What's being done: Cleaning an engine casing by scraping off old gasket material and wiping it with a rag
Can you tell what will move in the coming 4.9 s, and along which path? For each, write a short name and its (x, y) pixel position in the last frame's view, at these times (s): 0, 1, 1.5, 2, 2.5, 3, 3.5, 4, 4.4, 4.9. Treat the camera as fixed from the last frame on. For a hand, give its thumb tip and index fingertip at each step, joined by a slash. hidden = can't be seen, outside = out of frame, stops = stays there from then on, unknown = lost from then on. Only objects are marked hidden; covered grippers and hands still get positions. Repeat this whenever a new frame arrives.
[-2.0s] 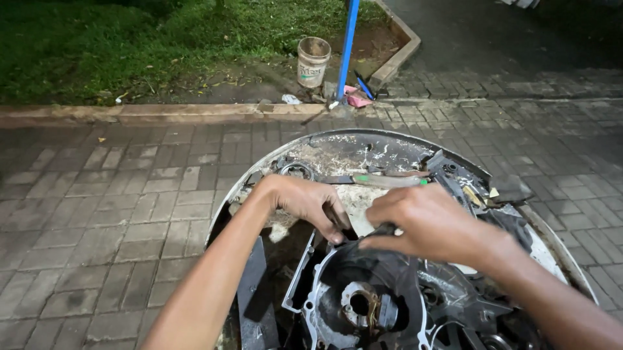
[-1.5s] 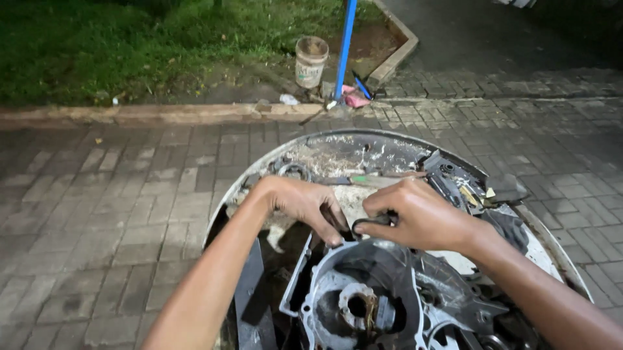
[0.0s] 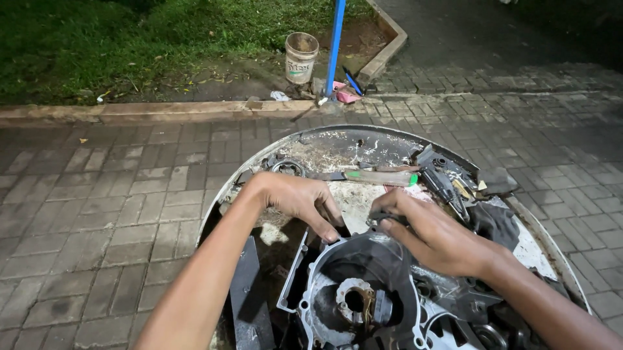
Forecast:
small dark grey rag: (384, 222) (352, 241) (362, 239) (362, 241) (361, 241) (343, 249) (336, 250) stops
left hand: (329, 237)/(341, 231) (331, 239)/(345, 231) (333, 238)/(348, 230) (330, 238)/(342, 231) (331, 244)/(336, 242) (332, 242)/(324, 234) (329, 237)/(331, 231) (326, 241)/(335, 232) (330, 241)/(330, 227) (327, 239)/(328, 235)
right hand: (389, 226)/(374, 211) (356, 245)/(352, 226) (370, 242)/(357, 238) (358, 256)/(344, 206) (366, 248)/(350, 186) (362, 251)/(320, 189) (356, 251)/(316, 184) (359, 251)/(311, 172) (364, 243)/(303, 178) (360, 249)/(298, 176)

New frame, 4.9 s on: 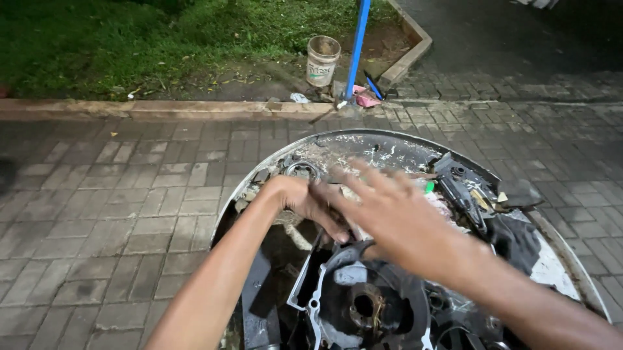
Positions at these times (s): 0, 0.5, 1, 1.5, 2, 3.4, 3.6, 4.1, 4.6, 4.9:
small dark grey rag: (349, 254) (351, 250) (347, 254) (349, 251) (357, 251) (385, 240) (377, 240) (359, 248) stops
right hand: (373, 252)/(315, 177) (371, 252)/(331, 170) (366, 258)/(321, 183) (361, 260)/(319, 180) (371, 252)/(333, 174) (389, 256)/(381, 238) (385, 255)/(373, 223) (378, 252)/(379, 246) (377, 255)/(384, 242) (373, 258)/(380, 240)

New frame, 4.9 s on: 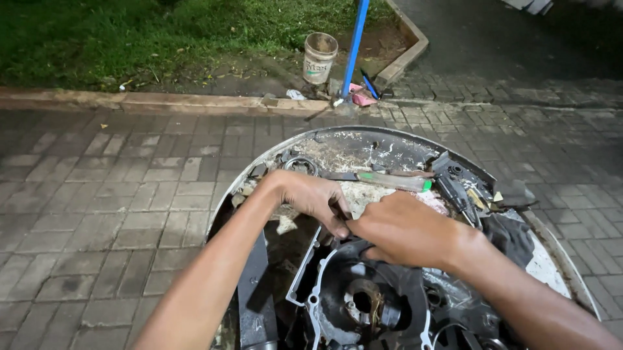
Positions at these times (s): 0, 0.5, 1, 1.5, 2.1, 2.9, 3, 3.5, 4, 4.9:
small dark grey rag: (356, 246) (360, 245) (381, 235) (364, 245) (365, 243) (384, 246) (376, 244) (388, 241) (381, 247) (387, 238)
right hand: (373, 256)/(380, 239) (369, 258)/(373, 238) (387, 256)/(385, 235) (384, 252)/(365, 222) (384, 256)/(365, 218) (388, 253)/(370, 209) (386, 255)/(369, 211) (393, 252)/(374, 199) (385, 258)/(369, 221) (384, 251)/(375, 206)

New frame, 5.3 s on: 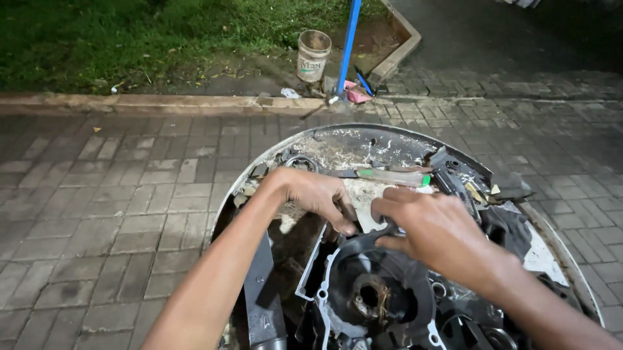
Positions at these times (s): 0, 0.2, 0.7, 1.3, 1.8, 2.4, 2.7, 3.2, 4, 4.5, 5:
small dark grey rag: (386, 230) (371, 239) (385, 236) (397, 225) (383, 234) (389, 236) (394, 236) (389, 239) (392, 233) (389, 235) (389, 238)
left hand: (347, 228)/(351, 225) (347, 227)/(350, 224) (352, 231)/(357, 227) (348, 233)/(355, 229) (374, 268)/(361, 240) (375, 242)/(376, 226) (380, 243)/(390, 224) (363, 234)/(380, 232) (378, 247)/(374, 229) (372, 239)/(374, 235) (372, 237)/(365, 231)
right hand: (383, 246)/(379, 215) (381, 251)/(376, 229) (384, 248)/(378, 225) (393, 235)/(385, 208) (385, 249)/(383, 207) (406, 236)/(395, 207) (438, 201)/(402, 188) (427, 219)/(400, 200) (421, 226)/(410, 202) (416, 226)/(406, 204) (404, 262)/(403, 216)

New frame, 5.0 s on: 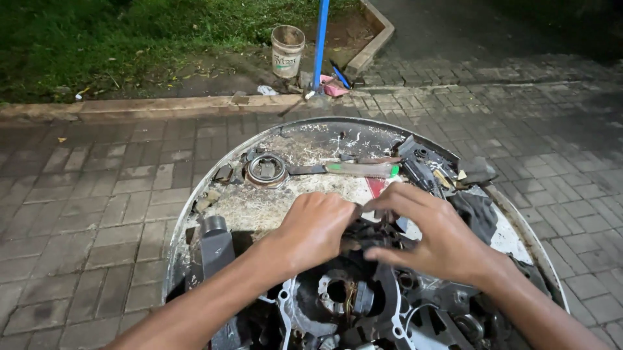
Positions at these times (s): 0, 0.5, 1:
left hand: (341, 235)/(334, 230) (323, 244)/(322, 236) (322, 247)/(323, 237)
right hand: (368, 258)/(366, 212) (360, 237)/(359, 224) (365, 242)/(349, 200)

